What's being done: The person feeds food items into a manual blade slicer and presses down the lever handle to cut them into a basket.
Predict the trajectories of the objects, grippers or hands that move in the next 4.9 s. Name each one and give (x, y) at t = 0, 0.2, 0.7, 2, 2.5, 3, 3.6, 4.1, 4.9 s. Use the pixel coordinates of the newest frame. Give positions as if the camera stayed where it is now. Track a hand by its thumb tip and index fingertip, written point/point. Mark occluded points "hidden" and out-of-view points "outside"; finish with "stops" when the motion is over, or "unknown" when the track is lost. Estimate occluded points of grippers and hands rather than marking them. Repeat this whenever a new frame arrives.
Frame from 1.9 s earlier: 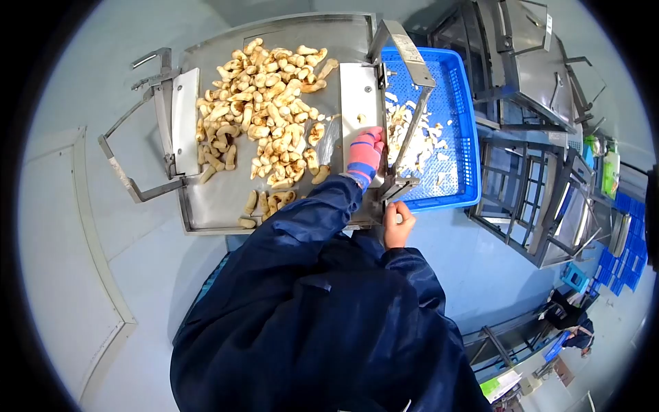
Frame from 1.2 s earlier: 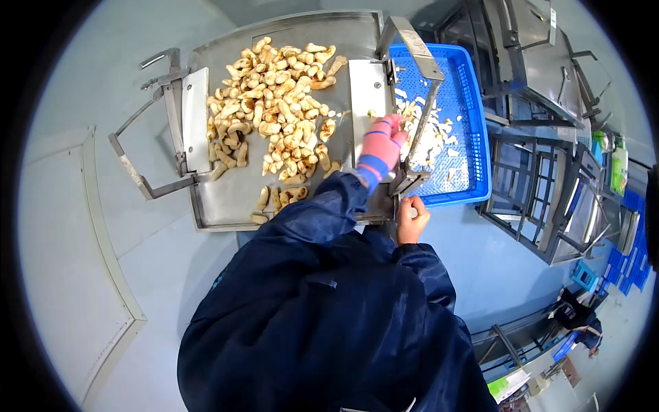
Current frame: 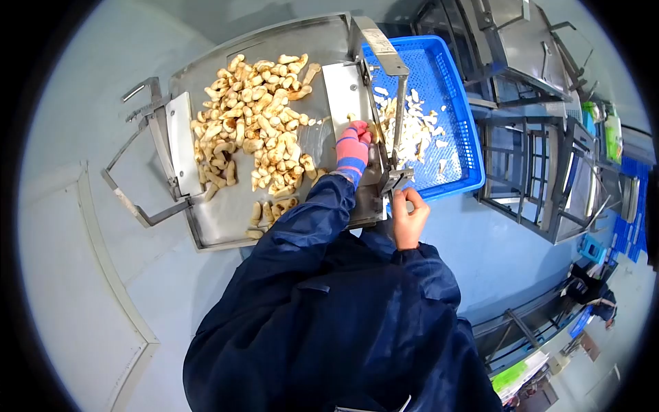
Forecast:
left hand: (368, 134)/(365, 126) (369, 133)/(367, 126) (371, 133)/(371, 125) (375, 129)/(376, 126) (288, 115)/(289, 109) (370, 133)/(364, 124) (368, 137)/(364, 125) (371, 136)/(368, 123) (371, 139)/(369, 126)

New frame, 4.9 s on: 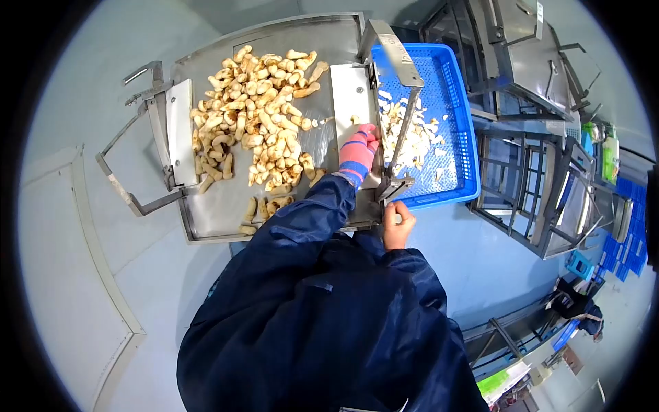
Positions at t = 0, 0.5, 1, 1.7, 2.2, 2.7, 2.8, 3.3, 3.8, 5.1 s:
left hand: (373, 144)/(373, 130) (381, 136)/(377, 132) (311, 122)/(313, 114) (373, 146)/(372, 140) (374, 144)/(374, 139) (374, 144)/(374, 134) (374, 145)/(373, 134) (383, 135)/(381, 132) (292, 140)/(291, 128) (374, 149)/(372, 139)

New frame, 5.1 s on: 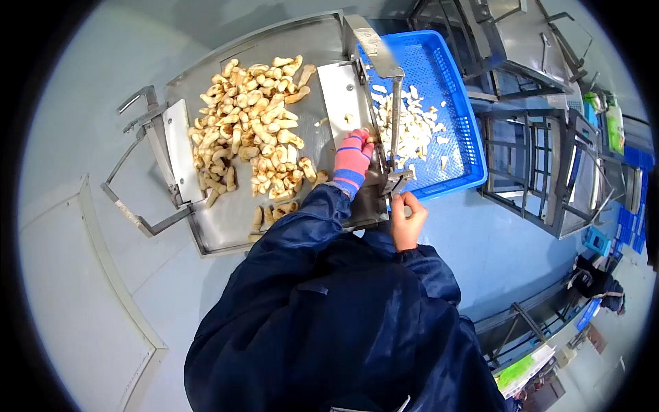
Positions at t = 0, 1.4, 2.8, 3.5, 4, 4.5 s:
left hand: (371, 145)/(367, 135) (373, 142)/(374, 138) (358, 128)/(351, 105) (340, 120)/(337, 118) (334, 173)/(329, 157) (344, 128)/(347, 119)

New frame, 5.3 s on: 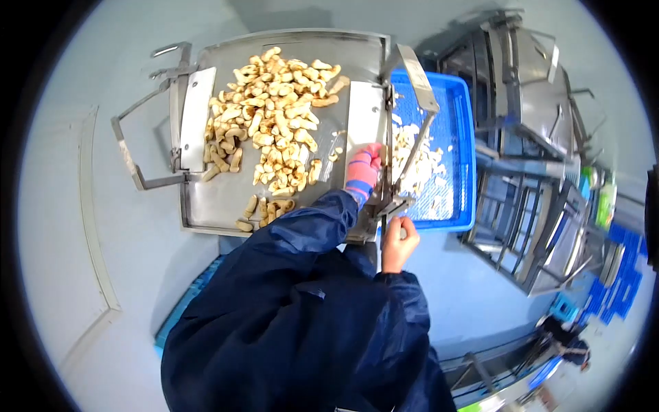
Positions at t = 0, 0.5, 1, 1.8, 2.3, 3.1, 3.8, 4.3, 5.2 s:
pale tan mushroom: hidden hidden hidden hidden hidden hidden (376, 145) (382, 155) (386, 158)
left hand: (377, 157)/(379, 149) (378, 165)/(380, 152) (382, 163)/(382, 153) (382, 159)/(380, 150) (344, 165)/(336, 156) (378, 155)/(376, 145) (365, 146)/(369, 138) (380, 164)/(377, 155) (380, 164)/(381, 152)

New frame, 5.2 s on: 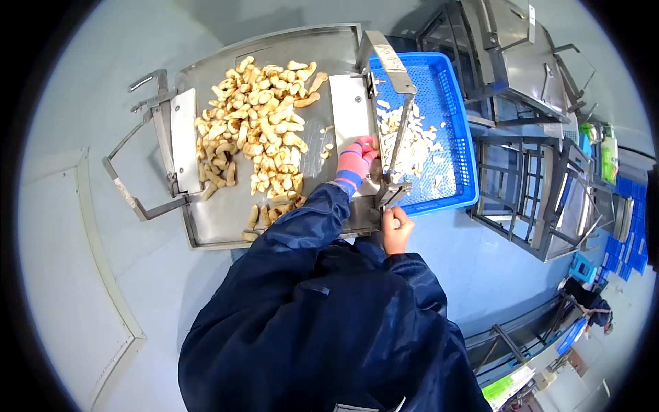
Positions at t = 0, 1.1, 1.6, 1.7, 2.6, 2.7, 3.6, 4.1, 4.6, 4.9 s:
pale tan mushroom: hidden hidden (326, 132) (345, 130) (374, 146) (375, 145) (377, 144) (372, 145) hidden hidden
left hand: (373, 153)/(371, 141) (372, 149)/(369, 139) (327, 143)/(320, 133) (350, 139)/(341, 132) (372, 159)/(369, 140) (372, 158)/(369, 139) (375, 157)/(375, 138) (370, 154)/(369, 142) stops

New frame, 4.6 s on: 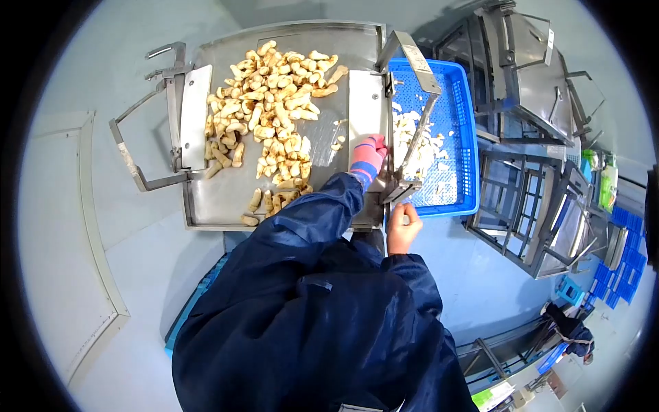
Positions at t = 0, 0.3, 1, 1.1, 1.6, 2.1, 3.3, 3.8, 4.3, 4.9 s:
left hand: (383, 149)/(383, 141) (384, 147)/(384, 141) (377, 131)/(377, 129) (386, 138)/(384, 134) (381, 156)/(382, 140) (384, 154)/(384, 139) (394, 146)/(388, 137) (300, 104)/(300, 97) (336, 132)/(335, 122) (384, 148)/(380, 133)

